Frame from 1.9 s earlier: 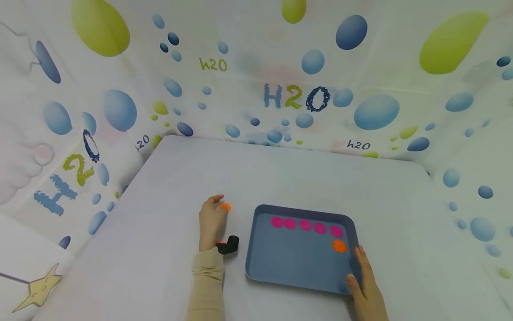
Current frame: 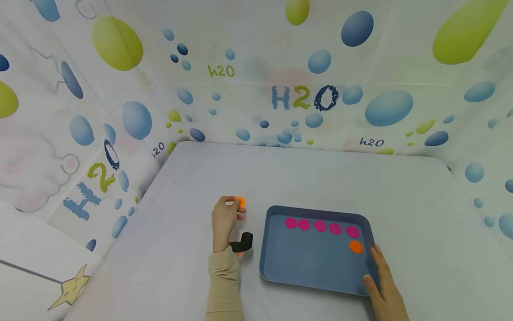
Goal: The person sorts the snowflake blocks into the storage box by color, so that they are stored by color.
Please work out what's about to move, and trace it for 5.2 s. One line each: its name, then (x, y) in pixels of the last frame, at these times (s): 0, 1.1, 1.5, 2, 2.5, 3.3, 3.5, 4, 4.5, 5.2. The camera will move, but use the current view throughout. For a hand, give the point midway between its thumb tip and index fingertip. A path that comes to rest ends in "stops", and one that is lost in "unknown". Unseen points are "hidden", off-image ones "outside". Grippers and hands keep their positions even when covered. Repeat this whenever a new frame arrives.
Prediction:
orange snowflake block: (240, 203) (308, 201) (321, 217) (336, 235) (337, 241) stops
left hand: (232, 199) (300, 197) (315, 213) (328, 231) (331, 234) (330, 229) (322, 225) (275, 220) (233, 238) (222, 245)

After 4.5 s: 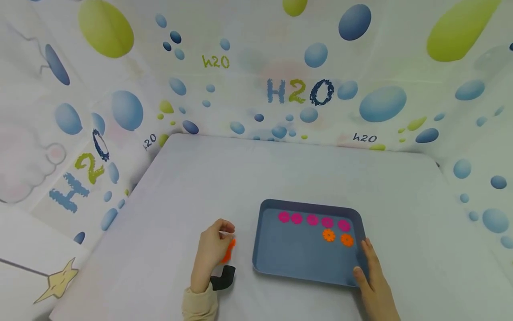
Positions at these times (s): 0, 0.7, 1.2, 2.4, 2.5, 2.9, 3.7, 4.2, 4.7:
orange snowflake block: (221, 241) (221, 241) (221, 239) (218, 219) (223, 213) (250, 197) (296, 201) (304, 207) (307, 215)
left hand: (226, 233) (215, 239) (217, 240) (217, 222) (222, 215) (245, 195) (290, 198) (296, 204) (300, 213)

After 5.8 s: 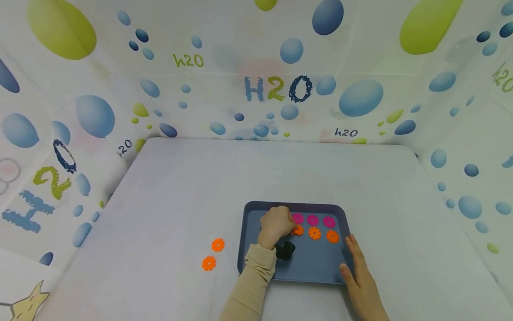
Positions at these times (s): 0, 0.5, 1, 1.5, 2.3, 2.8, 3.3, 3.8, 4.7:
orange snowflake block: (218, 244) (218, 244) (218, 244) (218, 244) (218, 244) (217, 246) (215, 235) (227, 214) (270, 200)
left hand: (287, 227) (281, 219) (261, 194) (215, 212) (212, 244) (211, 249) (215, 237) (222, 212) (264, 197)

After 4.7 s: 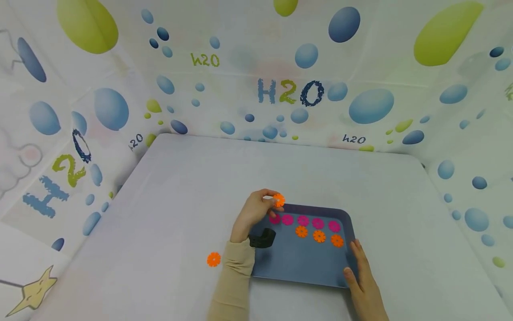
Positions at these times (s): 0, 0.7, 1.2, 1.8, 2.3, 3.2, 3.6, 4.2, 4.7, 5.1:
orange snowflake block: (278, 201) (287, 223) (287, 231) stops
orange snowflake block: (213, 259) (213, 259) (213, 259) (213, 259) (213, 259) (213, 259) (213, 259) (212, 260) (214, 247) (231, 217)
left hand: (272, 197) (281, 220) (281, 224) (282, 218) (256, 201) (217, 239) (211, 251) (206, 261) (211, 250) (225, 214)

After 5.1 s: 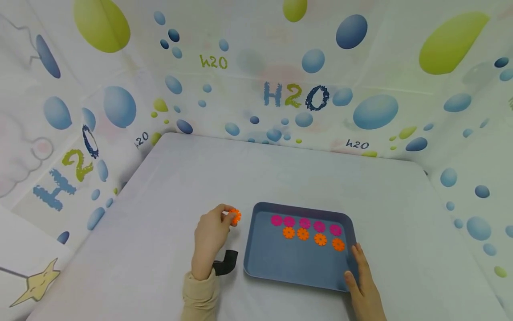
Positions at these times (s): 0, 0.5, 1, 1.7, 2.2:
orange snowflake block: (234, 216) (257, 203) (275, 217) (275, 230) (276, 231)
left hand: (229, 213) (250, 196) (264, 211) (265, 221) (265, 222)

